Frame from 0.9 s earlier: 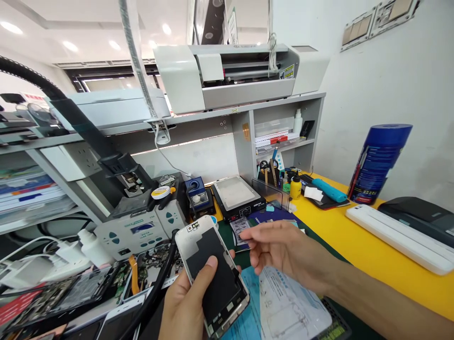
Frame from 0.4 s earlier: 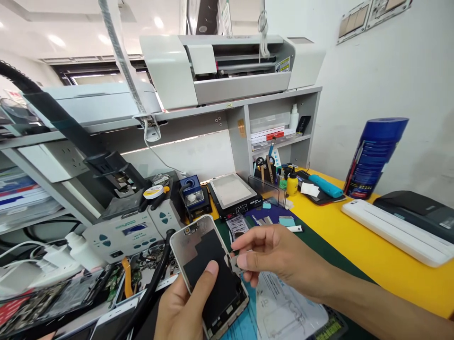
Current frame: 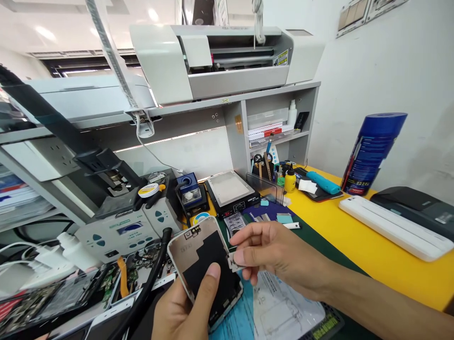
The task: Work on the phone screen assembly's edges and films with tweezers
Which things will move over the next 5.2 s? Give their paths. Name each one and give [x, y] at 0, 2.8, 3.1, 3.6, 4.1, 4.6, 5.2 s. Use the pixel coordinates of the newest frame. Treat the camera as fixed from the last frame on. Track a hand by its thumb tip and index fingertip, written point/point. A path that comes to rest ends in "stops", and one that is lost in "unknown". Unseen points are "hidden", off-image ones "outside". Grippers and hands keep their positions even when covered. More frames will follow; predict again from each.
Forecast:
phone screen assembly with silver and black backing: [206, 274] [213, 284] [217, 289] [218, 287] [218, 292] stops
left hand: [219, 260]/[212, 247] [215, 261]/[208, 247] [221, 266]/[222, 260] [225, 273]/[234, 262] [220, 277]/[233, 263] [226, 278]/[236, 266] [231, 273]/[237, 270]
right hand: [233, 258]/[233, 245] [235, 253]/[230, 245] [239, 252]/[228, 252] [241, 263]/[233, 267] [243, 268]/[233, 276] [246, 269]/[232, 278] [246, 269]/[230, 279]

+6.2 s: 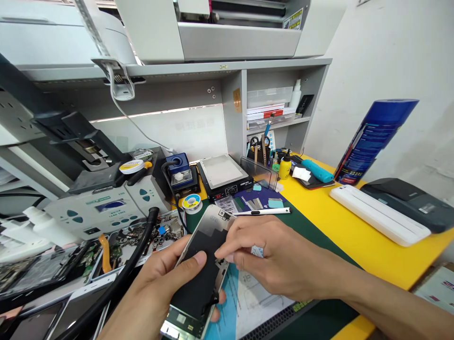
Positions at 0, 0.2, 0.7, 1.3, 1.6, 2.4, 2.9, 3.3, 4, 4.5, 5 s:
left hand: [213, 249]/[219, 257] [215, 246]/[221, 255] [214, 247]/[218, 251] [217, 244]/[222, 243] [216, 249]/[222, 248] [215, 246]/[222, 241] [215, 246]/[219, 255] [217, 247]/[220, 260] [219, 247]/[226, 245] [221, 246]/[223, 241] [221, 246]/[223, 240]
right hand: [236, 252]/[214, 261] [235, 252]/[214, 259] [234, 251]/[215, 257] [236, 249]/[216, 263] [234, 250]/[216, 261] [236, 250]/[216, 259] [236, 249]/[219, 264] [237, 253]/[220, 268] stops

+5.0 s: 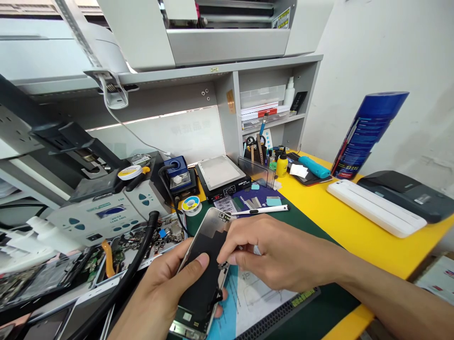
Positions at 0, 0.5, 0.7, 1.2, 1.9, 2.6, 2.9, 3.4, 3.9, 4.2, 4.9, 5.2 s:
phone screen assembly with silver and black backing: [201, 274] [201, 271] [194, 255] [189, 254] [195, 261] [191, 265] [190, 265] [191, 261] [191, 257] [190, 257] [189, 257] [186, 262]
left hand: [217, 246]/[221, 240] [214, 246]/[217, 238] [204, 239]/[204, 232] [197, 236]/[184, 223] [209, 246]/[192, 230] [203, 248]/[191, 243] [207, 249]/[193, 243] [204, 242]/[191, 241] [207, 239]/[189, 223] [209, 238]/[187, 223] [203, 236]/[194, 228] [204, 238]/[191, 236]
right hand: [236, 253]/[218, 267] [235, 246]/[219, 258] [235, 228]/[222, 230] [234, 226]/[220, 235] [219, 245]/[215, 245] [213, 244]/[213, 251] [212, 243]/[212, 249] [214, 242]/[211, 248] [212, 246]/[209, 249] [214, 250]/[207, 251] [213, 251]/[203, 249] [214, 252]/[199, 251]

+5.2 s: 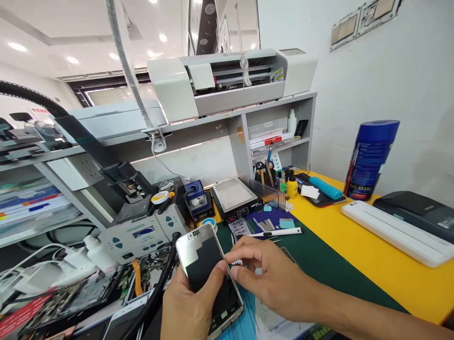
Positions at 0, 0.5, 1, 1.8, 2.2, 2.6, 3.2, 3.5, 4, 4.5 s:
phone screen assembly with silver and black backing: [210, 279] [195, 275] [202, 278] [197, 282] [201, 269] [201, 266] [199, 269] [199, 271] [200, 277] [201, 278]
left hand: [224, 257]/[212, 256] [210, 254]/[196, 245] [217, 259]/[211, 253] [209, 258]/[202, 254] [211, 269]/[214, 259] [226, 268]/[226, 251] [217, 260]/[224, 258] [216, 264]/[222, 264] stops
right hand: [233, 270]/[220, 269] [258, 211]/[254, 210] [254, 211]/[254, 207] [227, 294]/[230, 309] [229, 302]/[234, 304] [228, 292]/[234, 304] [227, 293]/[235, 306] [227, 297]/[235, 310] [230, 302]/[238, 313] [230, 302]/[237, 310]

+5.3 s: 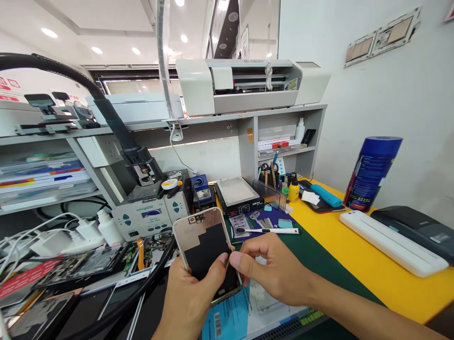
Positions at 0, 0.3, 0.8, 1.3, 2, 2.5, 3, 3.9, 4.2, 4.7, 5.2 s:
phone screen assembly with silver and black backing: [208, 257] [209, 257] [213, 254] [212, 250] [208, 248] [206, 247] [218, 214] [215, 213] stops
left hand: [227, 251]/[225, 261] [232, 256]/[227, 267] [231, 248]/[229, 256] [236, 250]/[237, 242] [226, 242]/[226, 243] [220, 233]/[225, 233] [222, 243]/[229, 242] [225, 244]/[228, 245] [225, 245]/[229, 250] [228, 247]/[230, 244] [229, 249]/[231, 247]
right hand: [230, 255]/[246, 285] [231, 257]/[249, 287] [233, 247]/[244, 283] [233, 261]/[237, 271] [232, 264]/[235, 278] [228, 261]/[232, 271] [238, 235]/[236, 239] [240, 238]/[238, 242] [241, 238]/[239, 243] [242, 241]/[238, 243] [243, 237]/[240, 242]

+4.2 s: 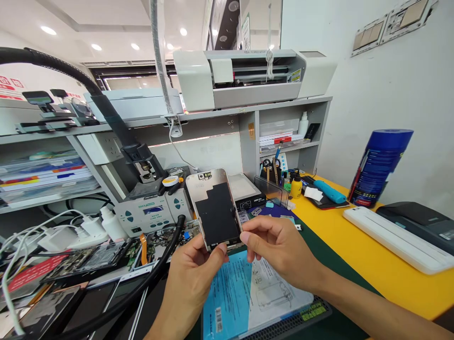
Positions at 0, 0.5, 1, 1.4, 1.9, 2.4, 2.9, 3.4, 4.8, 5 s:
phone screen assembly with silver and black backing: [215, 210] [214, 211] [214, 213] [215, 213] [216, 214] [213, 217] [215, 216] [225, 204] [213, 209] [214, 209]
right hand: [242, 235]/[240, 240] [242, 237]/[238, 239] [243, 234]/[240, 239] [242, 237]/[238, 241] [239, 239]/[239, 239] [238, 239]/[237, 240] [236, 251]/[239, 244] [243, 228]/[246, 231] [247, 238]/[246, 241] [247, 237]/[247, 239]

